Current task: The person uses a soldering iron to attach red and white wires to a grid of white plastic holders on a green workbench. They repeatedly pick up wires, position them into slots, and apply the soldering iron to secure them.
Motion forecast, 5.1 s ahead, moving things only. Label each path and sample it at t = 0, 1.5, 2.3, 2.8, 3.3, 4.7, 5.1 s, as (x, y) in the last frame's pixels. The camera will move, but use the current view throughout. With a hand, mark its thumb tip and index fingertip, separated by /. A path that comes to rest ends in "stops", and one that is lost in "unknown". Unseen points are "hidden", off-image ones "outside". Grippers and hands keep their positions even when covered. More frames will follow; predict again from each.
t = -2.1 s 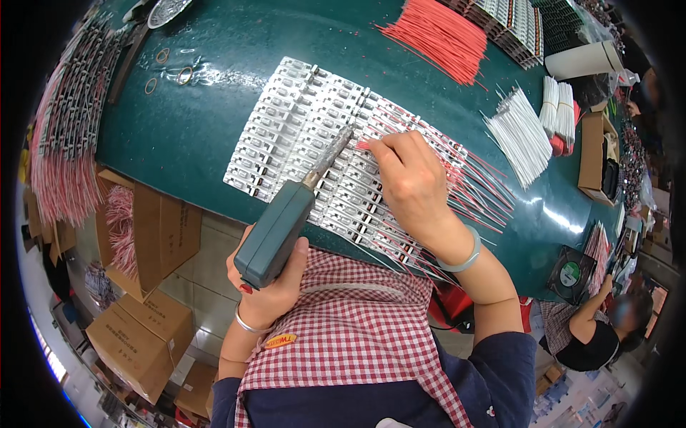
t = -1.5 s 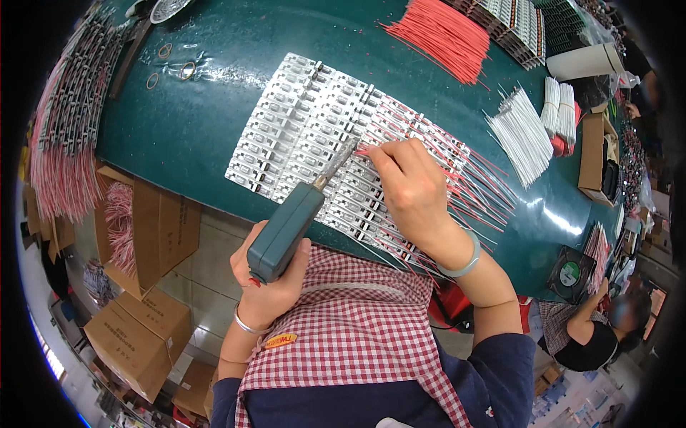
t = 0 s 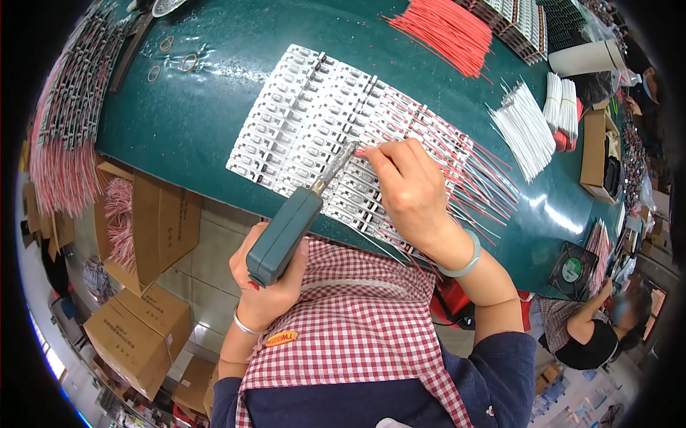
green soldering gun: (296, 215) (287, 224) (281, 230) (287, 230) (279, 232) (271, 242) (274, 247)
small bunch of red wires: (363, 153) (357, 159) (354, 165) (354, 165) (353, 163) (349, 171) (352, 181)
left hand: (301, 247)/(294, 236) (296, 254)/(287, 241) (289, 262)/(281, 246) (292, 262)/(285, 247) (291, 263)/(282, 247) (284, 269)/(275, 256) (284, 274)/(276, 260)
right hand: (380, 171)/(376, 150) (373, 175)/(369, 158) (372, 184)/(367, 167) (371, 183)/(366, 167) (371, 182)/(365, 164) (370, 186)/(358, 174) (367, 196)/(357, 186)

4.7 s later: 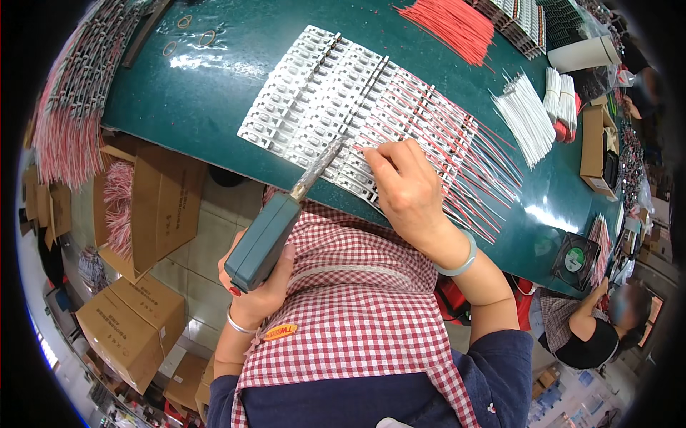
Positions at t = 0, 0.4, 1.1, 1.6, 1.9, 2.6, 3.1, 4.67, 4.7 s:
green soldering gun: (275, 219) (278, 226) (216, 238) (53, 318) (92, 215) (137, 204) (185, 220) (288, 232) (288, 232)
small bunch of red wires: hidden hidden hidden hidden hidden (421, 27) (391, 110) (355, 164) (355, 164)
left hand: (288, 249)/(279, 234) (288, 256)/(279, 240) (234, 257)/(217, 243) unknown
right hand: (380, 166)/(369, 152) (377, 175)/(368, 162) (376, 179)/(369, 159) (418, 91)/(415, 80) (421, 32)/(429, 23) (438, 35)/(433, 29) (406, 119)/(396, 112) (365, 181)/(364, 169) (365, 180)/(364, 169)

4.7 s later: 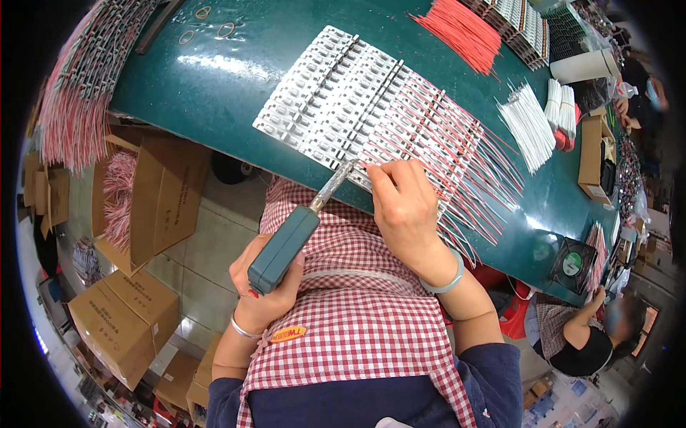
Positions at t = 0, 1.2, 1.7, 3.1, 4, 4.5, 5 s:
green soldering gun: (295, 230) (285, 233) (272, 230) (285, 233) (280, 233) (225, 214) (204, 165)
small bunch of red wires: (366, 164) (364, 163) (433, 173) (357, 169) (357, 167) (361, 169) (449, 40)
left hand: (297, 254)/(291, 247) (295, 261)/(286, 245) (289, 257)/(281, 246) (294, 260)/(286, 250) (293, 260)/(285, 248) (257, 248)/(238, 213) (232, 199)/(218, 163)
right hand: (374, 181)/(374, 169) (379, 183)/(375, 169) (447, 193)/(443, 179) (376, 186)/(365, 170) (372, 178)/(366, 171) (373, 185)/(366, 173) (453, 52)/(451, 43)

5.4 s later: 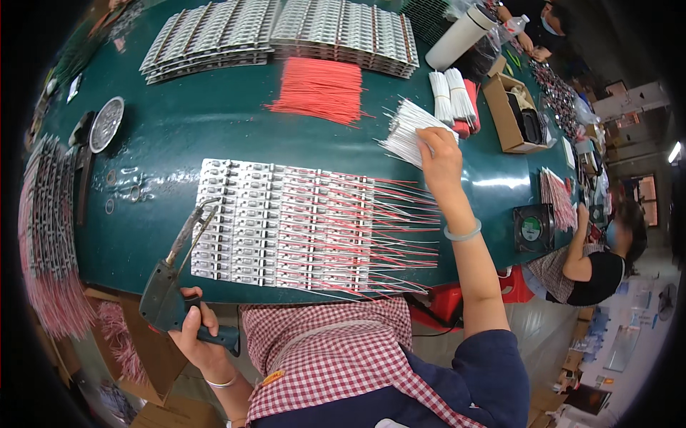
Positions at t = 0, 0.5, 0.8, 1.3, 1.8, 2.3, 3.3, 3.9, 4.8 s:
green soldering gun: (166, 287) (167, 285) (166, 278) (165, 284) (164, 264) (196, 246) (220, 240) (182, 259) (219, 253)
small bunch of white wires: hidden (414, 133) (414, 127) (349, 131) (294, 155) (250, 171) (249, 175) (249, 175) (248, 182)
left hand: (193, 310)/(184, 288) (194, 307)/(185, 287) (191, 302)/(185, 281) (189, 306)/(181, 287) (194, 288)/(187, 267) (222, 268)/(201, 255) (229, 263)/(220, 262) (214, 278)/(193, 261) (230, 276)/(218, 267)
right hand: (421, 143)/(419, 133) (418, 139)/(415, 131) (421, 136)/(414, 129) (366, 154)/(358, 147) (318, 155)/(301, 150) (269, 178)/(254, 170) (271, 182)/(254, 172) (272, 182)/(255, 170) (272, 191)/(253, 178)

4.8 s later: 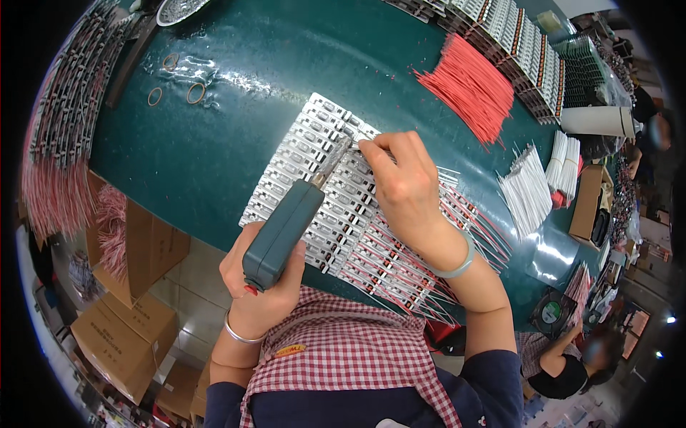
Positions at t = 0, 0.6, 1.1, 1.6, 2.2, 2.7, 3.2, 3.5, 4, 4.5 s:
green soldering gun: (293, 215) (266, 224) (277, 225) (282, 227) (268, 233) (279, 234) (256, 237) (259, 240) (270, 241) (253, 247)
small bunch of white wires: (358, 144) (359, 144) (351, 153) (350, 153) (349, 164) (346, 163) (344, 163) (345, 165) (340, 172) (339, 171)
left hand: (296, 246)/(287, 233) (288, 252)/(270, 234) (289, 254)/(279, 243) (289, 255)/(279, 245) (285, 263)/(274, 251) (286, 261)/(278, 253) (278, 268)/(264, 252) (278, 270)/(264, 254) (280, 270)/(269, 260) (274, 278)/(259, 261)
right hand: (379, 167)/(368, 144) (380, 166)/(369, 143) (373, 176)/(362, 153) (371, 176)/(360, 154) (369, 187)/(360, 166) (368, 186)/(357, 166) (366, 185)/(357, 168) (365, 187)/(356, 168) (361, 195)/(350, 174) (359, 194)/(348, 173)

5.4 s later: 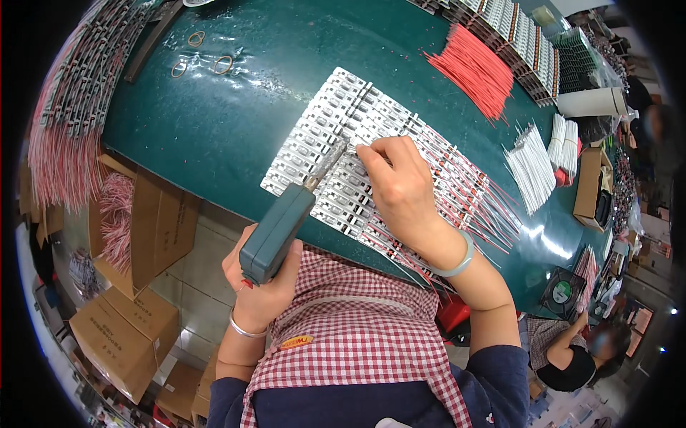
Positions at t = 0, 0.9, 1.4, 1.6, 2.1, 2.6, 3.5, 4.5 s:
green soldering gun: (287, 214) (271, 219) (284, 223) (294, 224) (267, 227) (277, 232) (270, 240) (274, 244)
small bunch of white wires: (355, 149) (354, 149) (350, 157) (351, 157) (351, 154) (347, 164) (348, 165) (343, 173)
left hand: (294, 244)/(284, 232) (289, 250)/(277, 237) (292, 252)/(282, 240) (293, 250)/(285, 240) (286, 257)/(275, 242) (288, 260)/(279, 246) (288, 266)/(276, 251) (286, 267)/(276, 256)
right hand: (376, 171)/(365, 148) (373, 170)/(364, 150) (370, 177)/(359, 157) (370, 177)/(360, 156) (370, 176)/(360, 155) (366, 185)/(356, 166) (366, 185)/(357, 166) (361, 193)/(352, 173)

